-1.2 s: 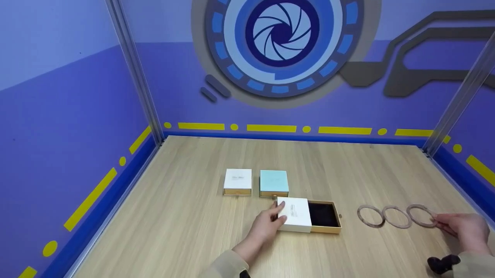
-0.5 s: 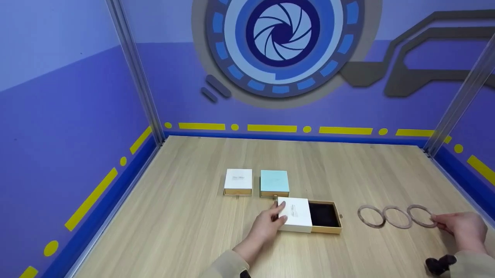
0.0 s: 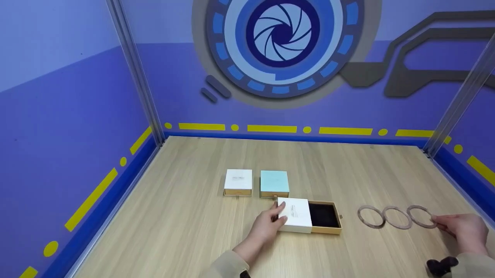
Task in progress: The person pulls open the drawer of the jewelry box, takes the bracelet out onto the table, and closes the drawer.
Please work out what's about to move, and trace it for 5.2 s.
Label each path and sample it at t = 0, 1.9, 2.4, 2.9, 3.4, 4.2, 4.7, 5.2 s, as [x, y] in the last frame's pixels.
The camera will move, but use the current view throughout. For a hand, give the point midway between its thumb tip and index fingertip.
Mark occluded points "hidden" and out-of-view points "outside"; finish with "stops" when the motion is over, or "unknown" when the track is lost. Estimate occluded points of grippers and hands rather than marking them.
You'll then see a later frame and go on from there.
right hand: [433, 225] [412, 211] unknown

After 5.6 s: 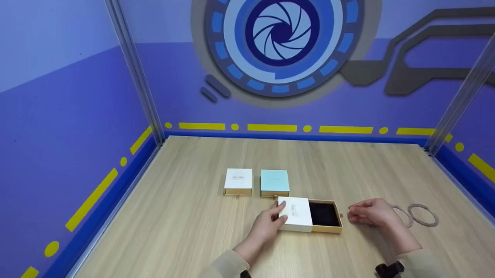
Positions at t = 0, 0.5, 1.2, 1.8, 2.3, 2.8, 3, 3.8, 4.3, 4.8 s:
right hand: [351, 213] [345, 214] [340, 215] [339, 216] [338, 217] [338, 217] [338, 216] [336, 217] stops

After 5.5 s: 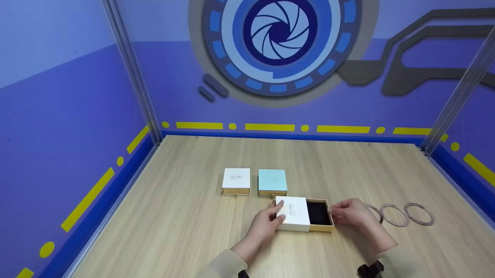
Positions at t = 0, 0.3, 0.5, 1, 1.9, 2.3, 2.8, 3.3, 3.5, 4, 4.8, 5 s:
right hand: [329, 215] [329, 215] [329, 215] [328, 214] [324, 215] [323, 215] [322, 214] [320, 213] [319, 213] [317, 214] stops

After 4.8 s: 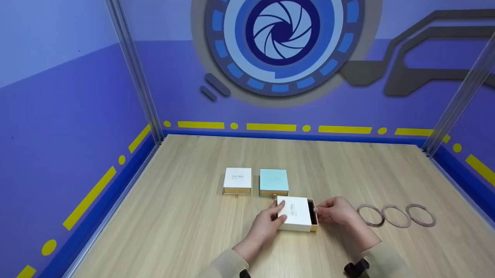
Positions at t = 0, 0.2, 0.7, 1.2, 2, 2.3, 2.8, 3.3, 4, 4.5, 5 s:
right hand: [316, 214] [316, 214] [314, 214] [312, 214] [311, 214] [311, 214] [310, 214] [310, 212] [308, 204] [309, 208] [313, 217]

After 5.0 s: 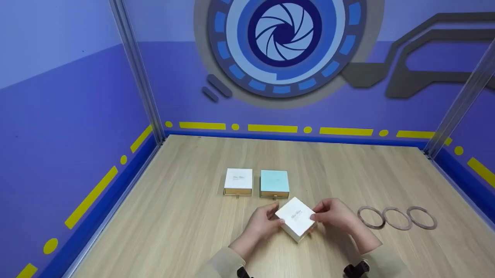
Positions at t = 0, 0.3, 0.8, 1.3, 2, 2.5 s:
white jewelry box with sliding drawer: [296, 219] [295, 219] [293, 219] [295, 219] [312, 210] [315, 196]
left hand: [283, 213] [280, 209] [282, 210] [284, 212] [301, 204] [304, 191]
right hand: [313, 218] [312, 227] [307, 226] [308, 219] [326, 210] [329, 196]

